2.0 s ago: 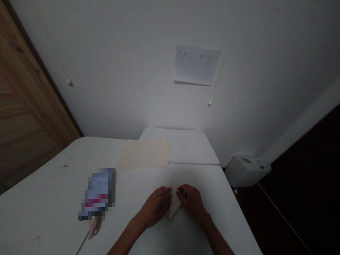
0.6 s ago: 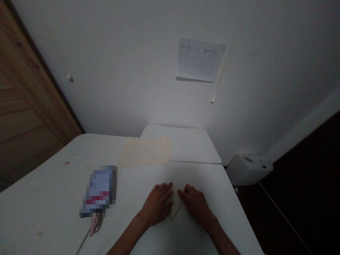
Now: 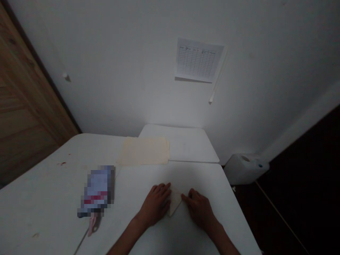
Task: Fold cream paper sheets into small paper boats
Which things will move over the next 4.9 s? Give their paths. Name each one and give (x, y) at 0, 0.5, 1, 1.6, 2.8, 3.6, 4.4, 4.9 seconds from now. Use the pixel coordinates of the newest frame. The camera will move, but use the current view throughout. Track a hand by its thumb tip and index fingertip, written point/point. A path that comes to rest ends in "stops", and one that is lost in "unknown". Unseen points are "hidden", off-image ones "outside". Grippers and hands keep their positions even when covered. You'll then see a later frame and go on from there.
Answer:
left hand: (167, 202)/(173, 193) (164, 203)/(169, 197) (158, 205)/(167, 199) (152, 214)/(161, 206) (167, 206)/(172, 197) (168, 215)/(173, 193) (169, 208)/(173, 197) (169, 214)/(173, 192)
right hand: (189, 203)/(181, 196) (175, 190)/(175, 191) (174, 191)/(169, 185) (173, 191)/(169, 185) (184, 199)/(181, 199) (178, 197)/(176, 194) (180, 198)/(180, 198) (180, 198)/(179, 197)

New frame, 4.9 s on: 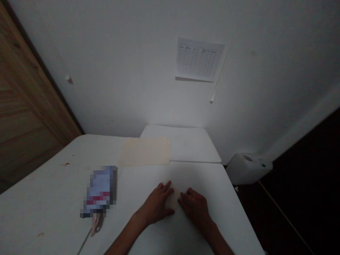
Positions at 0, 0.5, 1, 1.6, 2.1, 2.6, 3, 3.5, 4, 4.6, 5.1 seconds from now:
left hand: (171, 214)/(174, 192) (170, 214)/(174, 192) (169, 215)/(173, 192) (168, 211)/(171, 200) (163, 206)/(169, 201) (162, 204)/(164, 201) (160, 206)/(163, 203) (159, 203)/(161, 206) (161, 199)/(162, 202) (162, 195)/(161, 198) (160, 195)/(160, 198)
right hand: (181, 198)/(181, 197) (181, 199)/(177, 193) (186, 201)/(185, 202) (186, 202)/(181, 195) (181, 202)/(176, 201) (181, 202)/(180, 202) (184, 203)/(181, 204) (184, 201)/(181, 200) (184, 198)/(182, 195) (182, 194)/(181, 188) (182, 194)/(181, 188)

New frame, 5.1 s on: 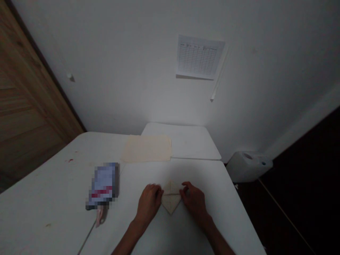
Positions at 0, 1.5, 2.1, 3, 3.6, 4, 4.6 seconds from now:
left hand: (161, 191)/(161, 194) (154, 194)/(157, 193) (169, 192)/(173, 189) (170, 192)/(173, 191) (170, 192)/(173, 193) (171, 191)/(173, 192) (169, 193)/(173, 190)
right hand: (183, 190)/(182, 185) (175, 200)/(170, 194) (177, 201)/(171, 195) (185, 198)/(182, 192) (177, 191)/(174, 188) (186, 199)/(182, 194) (179, 200)/(176, 196)

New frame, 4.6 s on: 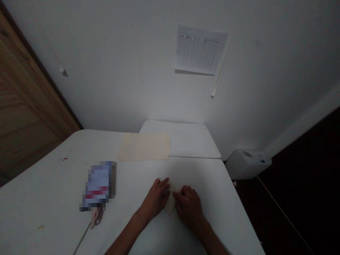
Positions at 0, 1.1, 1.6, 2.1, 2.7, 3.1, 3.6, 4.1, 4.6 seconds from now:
left hand: (167, 192)/(172, 189) (165, 191)/(171, 186) (159, 190)/(161, 187) (157, 201)/(166, 192) (150, 201)/(156, 193) (160, 197)/(168, 192) (166, 191)/(170, 192) stops
right hand: (178, 199)/(174, 195) (175, 191)/(169, 183) (175, 192)/(168, 182) (174, 192)/(168, 181) (174, 192)/(169, 182) (174, 192)/(170, 180) (176, 196)/(171, 195) (177, 201)/(170, 193) (184, 201)/(177, 194)

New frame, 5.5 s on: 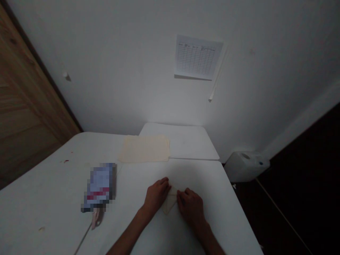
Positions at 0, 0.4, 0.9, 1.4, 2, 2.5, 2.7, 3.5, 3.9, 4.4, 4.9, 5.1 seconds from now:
folded cream paper: (171, 198) (171, 198) (168, 197) (168, 197) (170, 181) (169, 190) stops
left hand: (168, 187)/(170, 186) (167, 188)/(171, 186) (159, 196)/(163, 192) (160, 192)/(160, 187) (160, 185)/(164, 184) (158, 196)/(164, 193) (162, 193)/(165, 190) (164, 193)/(167, 184) (162, 195)/(167, 191) (161, 193)/(170, 186) (164, 190)/(170, 186) (162, 191)/(171, 183)
right hand: (180, 195)/(178, 196) (179, 193)/(180, 195) (179, 193)/(178, 195) (178, 194)/(178, 191) (180, 181)/(178, 182) (181, 192)/(177, 192) (177, 192)/(176, 193) (176, 188)/(175, 191) (176, 189)/(174, 190) (176, 193)/(169, 189) stops

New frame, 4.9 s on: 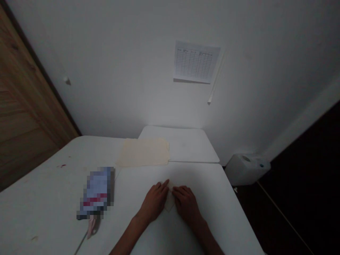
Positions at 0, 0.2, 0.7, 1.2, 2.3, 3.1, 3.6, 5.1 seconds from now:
left hand: (164, 194)/(170, 190) (162, 196)/(171, 187) (165, 194)/(170, 189) (166, 186)/(169, 179) (169, 184)/(172, 182) (160, 189)/(161, 190) (162, 196)/(164, 189) (171, 212)/(175, 201)
right hand: (176, 196)/(171, 192) (176, 196)/(171, 192) (176, 196)/(170, 193) (176, 196)/(170, 193) (176, 190)/(175, 187) (179, 189)/(179, 191) (182, 190)/(180, 192) (184, 196)/(179, 194)

